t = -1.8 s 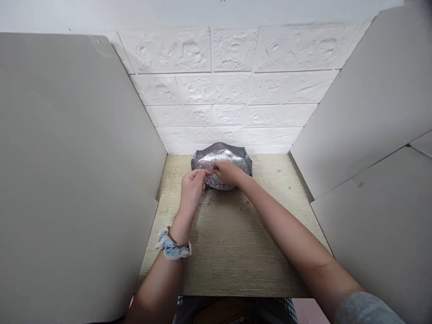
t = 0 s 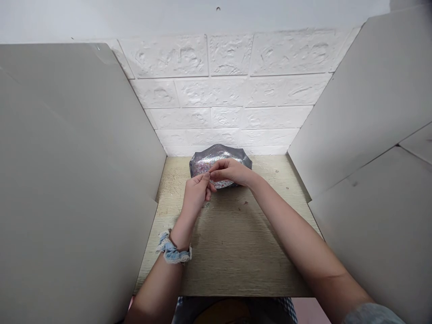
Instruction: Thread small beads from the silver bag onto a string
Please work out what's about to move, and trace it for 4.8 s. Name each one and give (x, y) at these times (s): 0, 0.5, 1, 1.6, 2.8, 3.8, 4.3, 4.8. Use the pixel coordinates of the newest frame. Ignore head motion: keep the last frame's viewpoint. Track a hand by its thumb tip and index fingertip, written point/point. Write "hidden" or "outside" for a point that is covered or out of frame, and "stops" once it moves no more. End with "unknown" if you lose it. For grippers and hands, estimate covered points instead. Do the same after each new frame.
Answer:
left hand: (211, 172)/(214, 185) (205, 168)/(212, 173) (209, 172)/(212, 176) (203, 174)/(204, 177) (208, 175)/(213, 179) (206, 173)/(210, 181) (202, 168)/(211, 170) (203, 171)/(203, 173)
right hand: (211, 176)/(210, 176) (213, 172)/(212, 174) (212, 158)/(212, 162) (215, 181)/(214, 187) (210, 169)/(208, 169) (207, 174)/(204, 176) (210, 170)/(209, 172) (222, 172)/(220, 174)

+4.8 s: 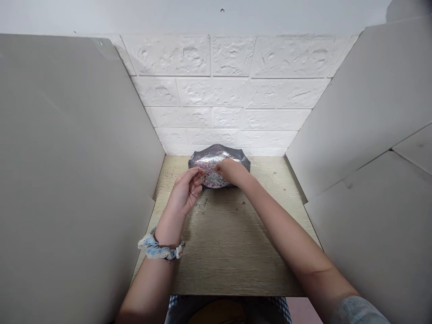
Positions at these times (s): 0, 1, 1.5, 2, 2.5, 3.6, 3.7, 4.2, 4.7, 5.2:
right hand: (220, 172)/(218, 174) (210, 177)/(210, 179) (208, 158)/(207, 159) (206, 164)/(204, 164) (208, 167)/(205, 166) (206, 172)/(205, 172) (206, 171)/(205, 173) (206, 168)/(206, 172) (208, 162)/(207, 165) (217, 171)/(217, 174)

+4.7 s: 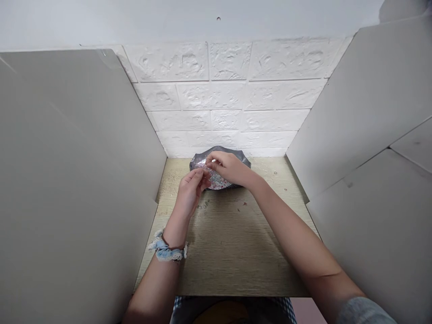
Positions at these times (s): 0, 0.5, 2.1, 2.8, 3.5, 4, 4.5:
thin clear beading string: (204, 169) (202, 172) hidden (211, 172) (187, 111) (202, 166) (208, 171)
right hand: (210, 165)/(209, 168) (219, 172)/(219, 175) (216, 169)/(214, 170) (214, 167)/(212, 170) (212, 165)/(211, 174) (217, 168)/(218, 168) (222, 167)/(224, 168)

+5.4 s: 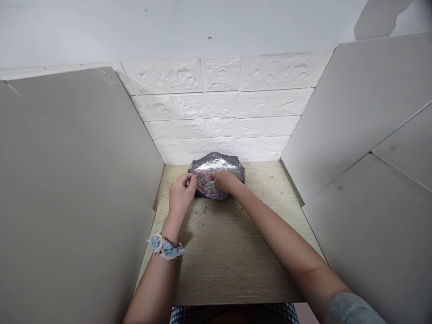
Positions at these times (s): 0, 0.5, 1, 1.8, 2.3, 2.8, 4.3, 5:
thin clear beading string: (196, 176) (196, 176) (198, 176) (203, 178) (203, 177) (203, 176) (214, 166) (230, 162)
left hand: (196, 178)/(197, 182) (196, 178)/(197, 181) (197, 178)/(199, 180) (205, 178)/(205, 187) (205, 177)/(207, 185) (204, 177)/(206, 185) (203, 180)/(203, 186) (193, 185)/(198, 188)
right hand: (218, 181)/(212, 182) (211, 186)/(209, 189) (211, 187)/(211, 192) (205, 174)/(202, 175) (205, 175)/(201, 175) (202, 176)/(200, 176) (231, 135)/(229, 140) (289, 116)/(275, 110)

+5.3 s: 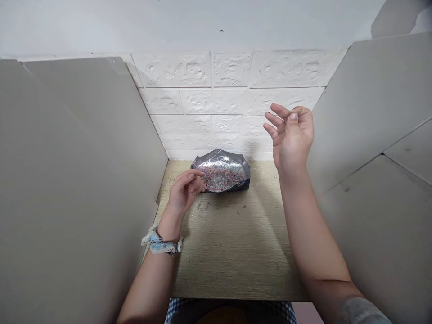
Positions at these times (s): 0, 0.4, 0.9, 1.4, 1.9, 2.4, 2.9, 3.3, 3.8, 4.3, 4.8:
thin clear beading string: (236, 156) (236, 157) (244, 157) (241, 154) (235, 151) (205, 172) (206, 172) (203, 173) (206, 174) (212, 175) (212, 175)
left hand: (194, 176)/(202, 176) (192, 177)/(196, 184) (189, 175)/(193, 180) (190, 169)/(198, 181) (190, 169)/(196, 174) (205, 173)/(214, 175) (210, 173)/(209, 178) (205, 172)/(205, 175) (207, 173)/(207, 177) (213, 175)/(213, 180) (214, 175)/(213, 181)
right hand: (296, 111)/(286, 109) (295, 113)/(285, 111) (320, 117)/(308, 112) (313, 115)/(304, 115) (291, 118)/(284, 124) (209, 176)/(205, 182) (213, 168)/(208, 171) (217, 186)/(217, 190) (217, 185)/(217, 189) (216, 169)/(215, 170) (214, 173)/(211, 174)

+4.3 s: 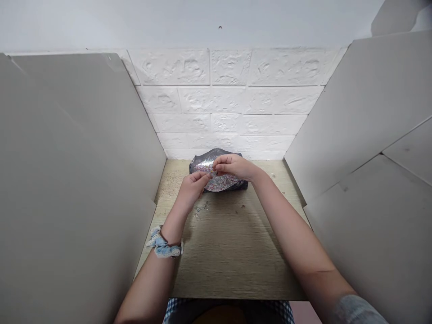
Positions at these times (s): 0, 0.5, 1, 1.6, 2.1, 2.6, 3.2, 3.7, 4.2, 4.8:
thin clear beading string: (211, 175) (211, 174) (212, 175) (211, 176) (210, 174) (209, 172) (204, 173) (205, 171) (198, 170) (197, 170)
left hand: (212, 174)/(212, 179) (212, 175)/(211, 181) (213, 176)/(210, 182) (212, 175)/(209, 183) (212, 174)/(212, 180) (208, 174)/(211, 178) (204, 171)/(204, 176) (205, 170)/(209, 172) (198, 170)/(201, 172) (198, 171)/(202, 173)
right hand: (215, 168)/(213, 170) (212, 173)/(210, 173) (213, 175)/(211, 174) (212, 178)/(210, 176) (211, 176)/(213, 175) (208, 166)/(211, 172) (219, 182)/(217, 186) (226, 182)/(222, 184) (226, 185)/(222, 187) (223, 185)/(220, 188)

